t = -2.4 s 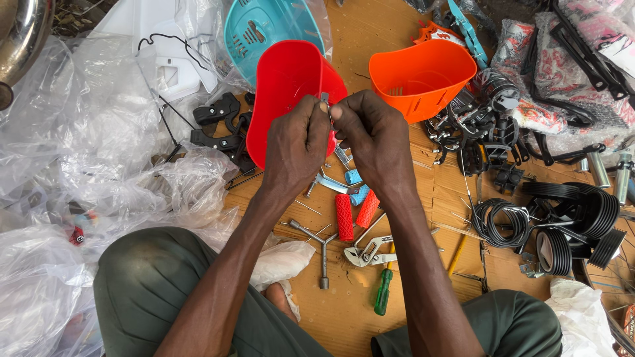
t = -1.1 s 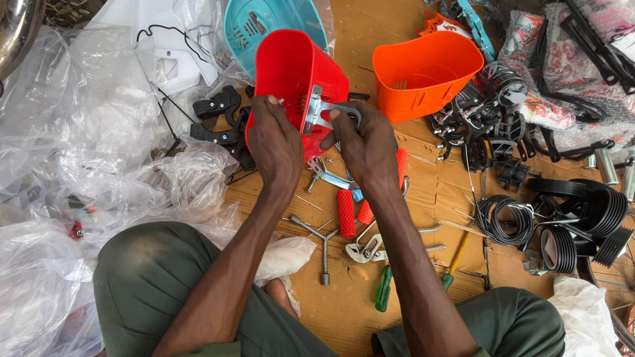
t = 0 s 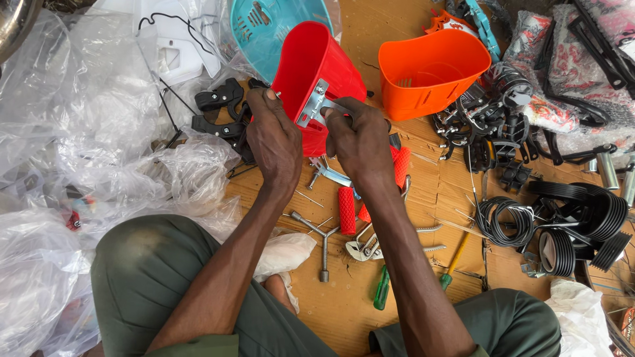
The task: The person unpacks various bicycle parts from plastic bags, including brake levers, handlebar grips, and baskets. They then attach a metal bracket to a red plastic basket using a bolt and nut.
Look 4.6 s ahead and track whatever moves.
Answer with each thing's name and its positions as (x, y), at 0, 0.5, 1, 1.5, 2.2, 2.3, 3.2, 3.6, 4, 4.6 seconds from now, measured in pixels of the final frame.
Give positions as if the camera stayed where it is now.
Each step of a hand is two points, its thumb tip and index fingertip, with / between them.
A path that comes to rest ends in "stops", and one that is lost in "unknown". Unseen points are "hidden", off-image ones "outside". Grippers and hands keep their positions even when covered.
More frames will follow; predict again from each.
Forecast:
left hand: (275, 93)/(273, 99) (277, 92)/(280, 95) (299, 108)/(302, 123) (298, 104)/(303, 126) (297, 105)/(301, 128) (295, 105)/(304, 123) (298, 115)/(304, 122) (296, 120)/(299, 135) (294, 118)/(299, 132) (291, 104)/(290, 138)

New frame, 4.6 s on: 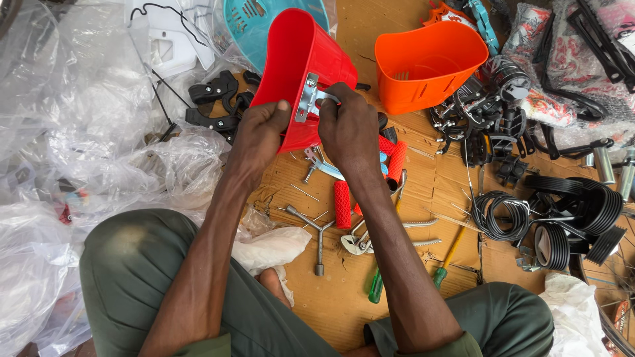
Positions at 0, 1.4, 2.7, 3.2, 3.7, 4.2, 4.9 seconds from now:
silver metal bracket with ring: (314, 97) (311, 97) (320, 97) (337, 94) (339, 90) (355, 105) (355, 105)
left hand: (288, 100)/(287, 133) (298, 123)/(296, 130) (305, 122)/(302, 119) (313, 117)/(312, 107) (317, 114)/(316, 110) (335, 129)/(330, 128) (333, 126)/(330, 126)
right hand: (330, 103)/(326, 100) (326, 102)/(321, 102) (330, 100)/(325, 105) (360, 136)/(359, 119) (346, 133)/(345, 122) (341, 129)/(344, 120) (340, 125)/(343, 123)

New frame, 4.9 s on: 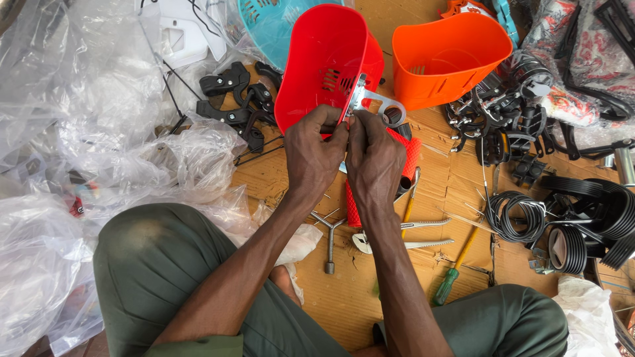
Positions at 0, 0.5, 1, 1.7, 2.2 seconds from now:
red plastic basket: (328, 67) (327, 67) (327, 60) (325, 54) (319, 51)
silver metal bracket with ring: (370, 100) (369, 98) (358, 90) (362, 88) (368, 93)
small nut: (349, 118) (345, 113) (340, 108) (341, 106) hidden
left hand: (346, 121)/(344, 122) (344, 123)/(343, 122) (339, 117)/(339, 115) (336, 112)/(335, 107) (338, 112)/(337, 102)
right hand: (354, 121)/(357, 118) (352, 108)/(358, 129) (355, 124)/(350, 115) (350, 122)/(343, 119) (350, 121)/(348, 112)

